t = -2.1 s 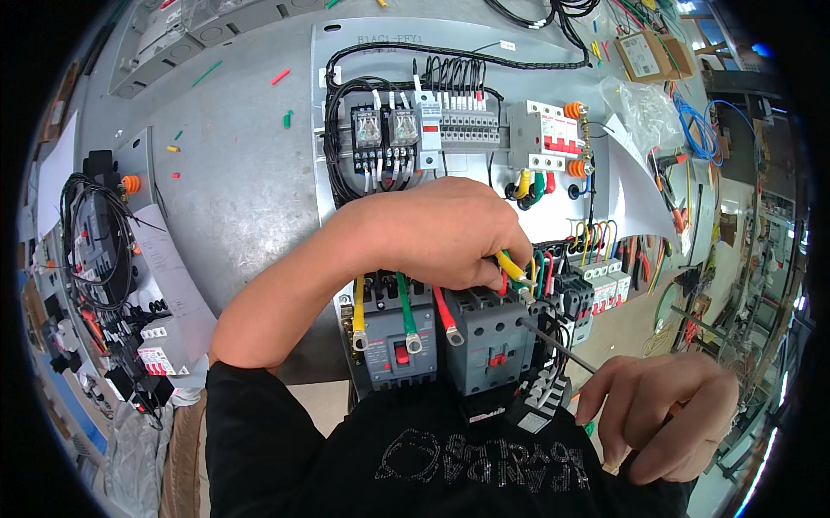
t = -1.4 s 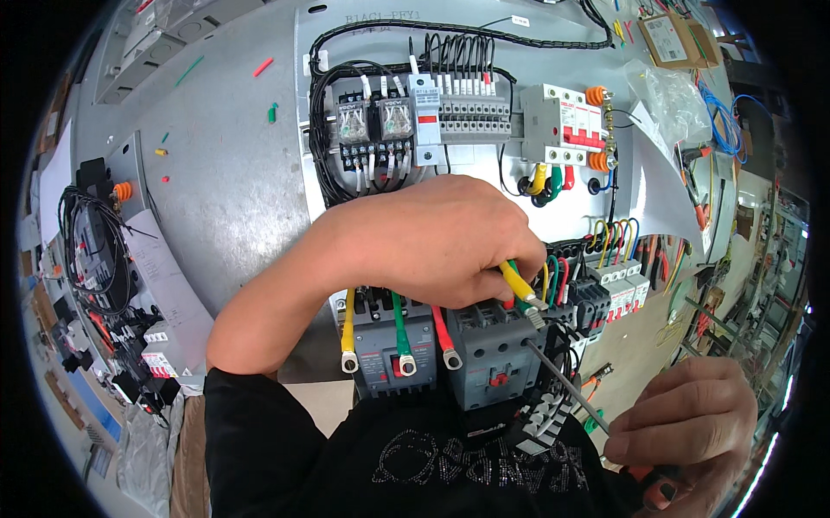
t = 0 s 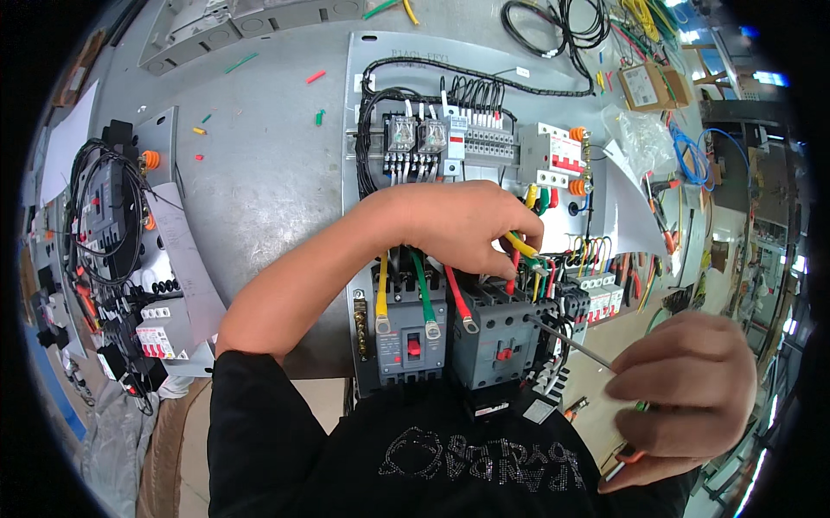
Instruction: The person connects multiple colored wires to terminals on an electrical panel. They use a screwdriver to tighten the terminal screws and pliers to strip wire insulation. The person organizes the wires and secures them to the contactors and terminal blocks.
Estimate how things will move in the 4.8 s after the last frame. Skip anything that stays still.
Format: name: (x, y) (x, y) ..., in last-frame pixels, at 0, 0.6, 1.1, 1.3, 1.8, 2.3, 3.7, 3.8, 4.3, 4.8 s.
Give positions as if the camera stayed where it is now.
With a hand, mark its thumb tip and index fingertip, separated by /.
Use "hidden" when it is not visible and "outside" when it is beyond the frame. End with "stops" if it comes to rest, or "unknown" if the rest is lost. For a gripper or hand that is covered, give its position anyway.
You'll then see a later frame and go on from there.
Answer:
orange and black T-handle hex key: (600, 360) (598, 394) (601, 391) (603, 394) (596, 380) (608, 362) (649, 376) (659, 378) (685, 392) (655, 415)
thick yellow wire with lug: (520, 243) (512, 235) (516, 234) (511, 233) (512, 229) (508, 231) (513, 239) (518, 242) (505, 251) (490, 261)
thick green wire with lug: (529, 262) (529, 246) (530, 241) (528, 240) (535, 240) (540, 242) (517, 247) (519, 248) (513, 242) (527, 243)
left hand: (506, 274)/(521, 255) (512, 267)/(520, 254) (516, 264)/(523, 255) (514, 262)/(522, 251) (503, 250)/(524, 245) (524, 264)/(527, 248) (499, 251)/(526, 232) (498, 250)/(522, 232) (518, 235)/(518, 229) (519, 248)/(524, 225)
right hand: (595, 487)/(625, 427) (618, 447)/(607, 427) (675, 426)/(658, 374) (591, 515)/(594, 403) (606, 418)/(586, 422) (628, 368)/(616, 377) (607, 420)/(668, 263) (619, 392)/(663, 267) (638, 412)/(699, 286) (586, 406)/(574, 379)

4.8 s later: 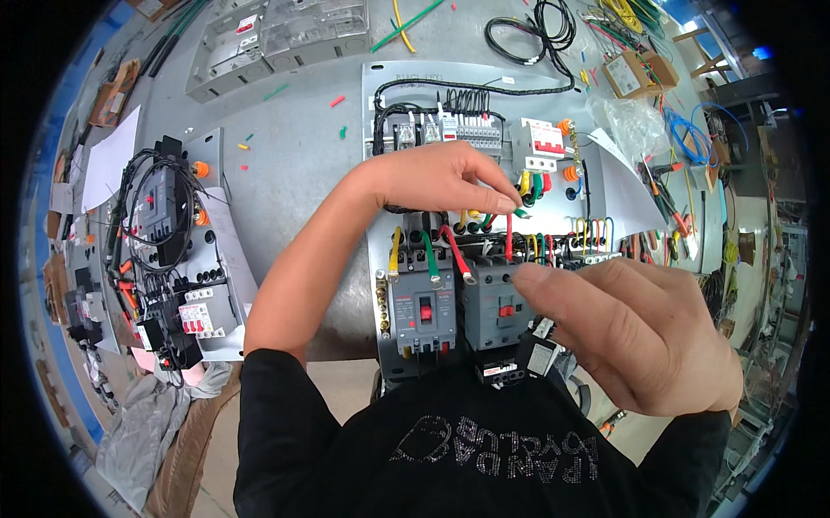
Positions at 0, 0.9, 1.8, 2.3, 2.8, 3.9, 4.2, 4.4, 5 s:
orange and black T-handle hex key: (644, 322) (598, 368) (602, 347) (617, 361) (616, 366) (627, 315) (612, 300) (609, 301) (603, 287)
thick yellow wire with lug: (475, 214) (509, 219) (462, 238) stops
thick green wire with lug: (517, 212) (491, 218) (497, 248) (498, 262) hidden (501, 251) (504, 247) (505, 230) (499, 242)
left hand: (508, 213)/(516, 201) (520, 213)/(500, 211) (502, 243)/(482, 209) (499, 249)/(495, 206) (495, 254)/(472, 222) (503, 232)/(494, 218) (505, 238)/(498, 214) (503, 237)/(498, 209) (493, 235)/(488, 220)
right hand: (578, 332)/(539, 273) (570, 378)/(530, 385) (607, 415)/(598, 409) (637, 410)/(620, 400) (624, 408)/(622, 403) (617, 391)/(609, 356) (601, 374)/(612, 271) (629, 346)/(605, 230) (610, 335)/(604, 246)

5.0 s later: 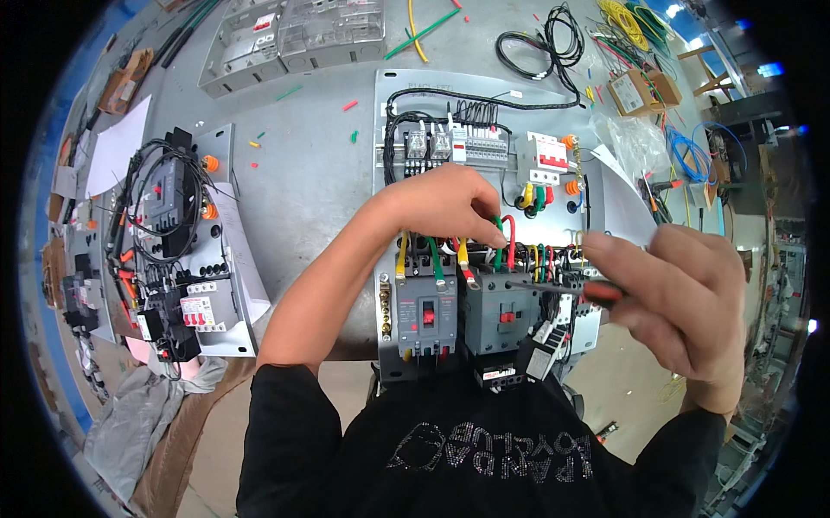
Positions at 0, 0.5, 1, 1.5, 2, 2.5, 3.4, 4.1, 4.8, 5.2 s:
orange and black T-handle hex key: (599, 293) (559, 300) (598, 292) (594, 335) (610, 252) (607, 284) (603, 314) (611, 332) (615, 318) (607, 307)
right hand: (605, 338)/(601, 254) (590, 324)/(605, 280) (600, 344)/(580, 253) (579, 341)/(566, 294) (598, 296)/(577, 212) (614, 320)/(609, 248) (608, 357)/(593, 265) (615, 399)/(601, 320) (641, 337)/(621, 255) (598, 370)/(592, 274)

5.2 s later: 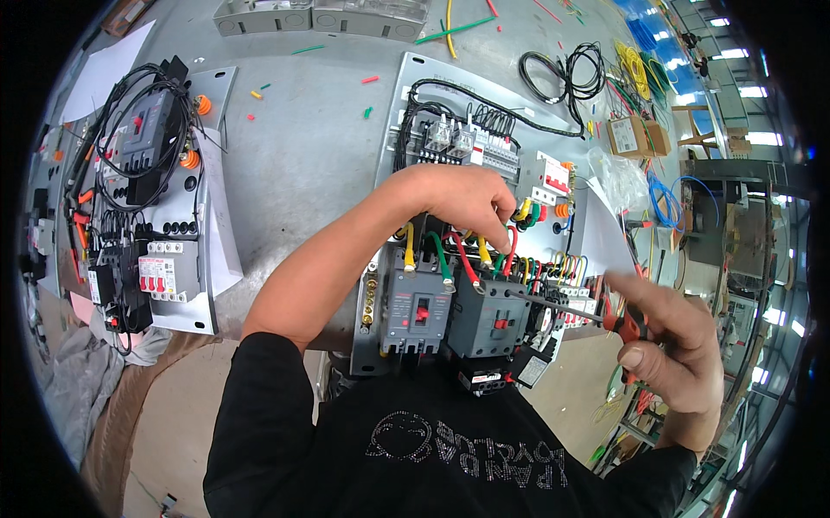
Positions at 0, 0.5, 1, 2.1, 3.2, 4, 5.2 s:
orange and black T-handle hex key: (620, 325) (621, 338) (625, 333) (627, 328) (571, 311) (580, 348) (599, 333)
thick yellow wire with lug: (484, 251) (484, 251) (484, 251) (484, 251) (484, 251) (522, 245) (501, 237)
left hand: (501, 253)/(480, 233) (501, 255)/(480, 235) (501, 255)/(480, 236) (501, 254)/(479, 235) (495, 254)/(485, 239) (507, 259)/(511, 239) (489, 320)/(490, 283)
right hand: (608, 379)/(608, 295) (608, 401)/(629, 308) (619, 390)/(638, 285) (619, 346)/(627, 263) (597, 411)/(589, 318) (591, 441)/(566, 365) (627, 419)/(589, 343)

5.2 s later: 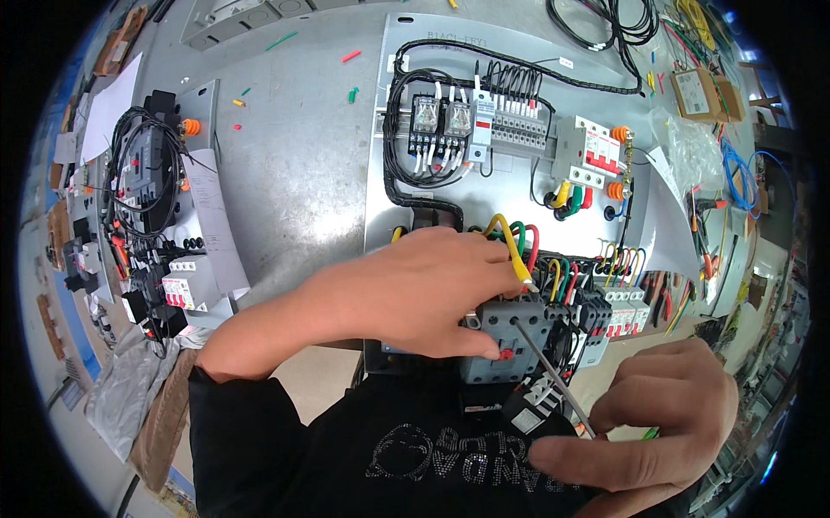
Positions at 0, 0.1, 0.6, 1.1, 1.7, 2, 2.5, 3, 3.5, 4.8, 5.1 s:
orange and black T-handle hex key: (586, 425) (608, 442) (581, 398) (549, 393) (553, 382) (542, 383) (547, 387) (558, 493) (600, 360) (746, 250) (672, 242)
thick yellow wire with lug: (510, 242) (512, 240) (524, 254) (526, 260) (523, 270) (526, 263) (527, 271) (529, 267) (527, 268) (515, 268) (513, 266)
left hand: (491, 343)/(500, 296) (482, 331)/(491, 286) (532, 240)/(537, 228) (525, 237)/(525, 239) (524, 242)/(526, 243) (524, 236)/(525, 239) (525, 245)/(524, 242) (525, 242)/(524, 244) (525, 242)/(523, 244) (520, 237)/(521, 243) (521, 234)/(522, 235)
right hand: outside/(552, 451) outside/(555, 460) (593, 502)/(601, 447) (542, 517)/(579, 482) outside/(568, 475) outside/(530, 493) (551, 484)/(559, 474) (511, 500)/(568, 444) outside/(639, 475) (776, 220)/(705, 275) (729, 181)/(636, 269)

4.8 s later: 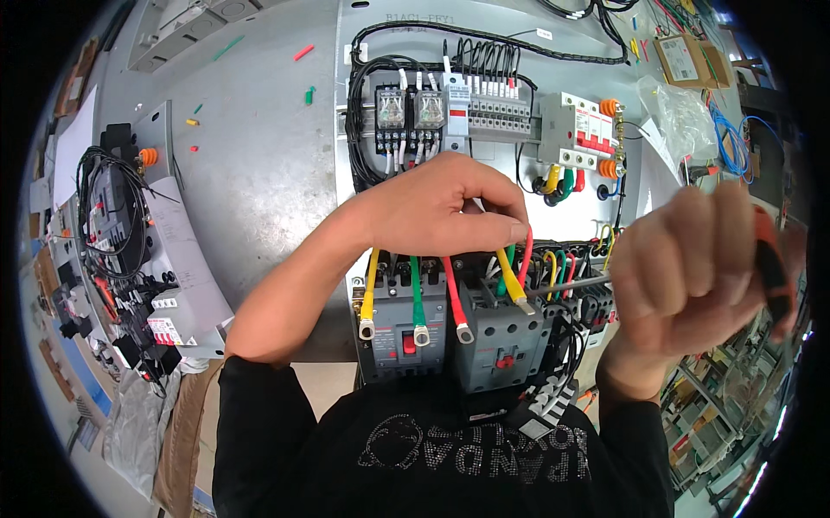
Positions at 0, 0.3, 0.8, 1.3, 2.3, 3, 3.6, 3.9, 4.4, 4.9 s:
orange and black T-handle hex key: (768, 265) (690, 256) (678, 265) (754, 320) (732, 353) (745, 369) (678, 485) (618, 494) (596, 505) (604, 491)
thick yellow wire with lug: (507, 271) (506, 269) (503, 272) (487, 250) (474, 229) (483, 238) (489, 241) (490, 239) (488, 253) (479, 245)
left hand: (510, 237)/(512, 241) (512, 235)/(512, 232) (517, 252)/(501, 217) (494, 293)/(468, 245) (483, 290)/(461, 223) (476, 282)/(477, 226) (484, 277)/(482, 223) (479, 273)/(486, 224) (483, 270)/(494, 252) (476, 281)/(484, 273)
right hand: (800, 235)/(723, 291) (754, 185)/(649, 286) (756, 195)/(643, 287) (802, 278)/(706, 333) (774, 330)/(703, 365) (787, 350)/(713, 382) (715, 492)/(666, 471) outside/(599, 488) outside/(571, 483) outside/(579, 476)

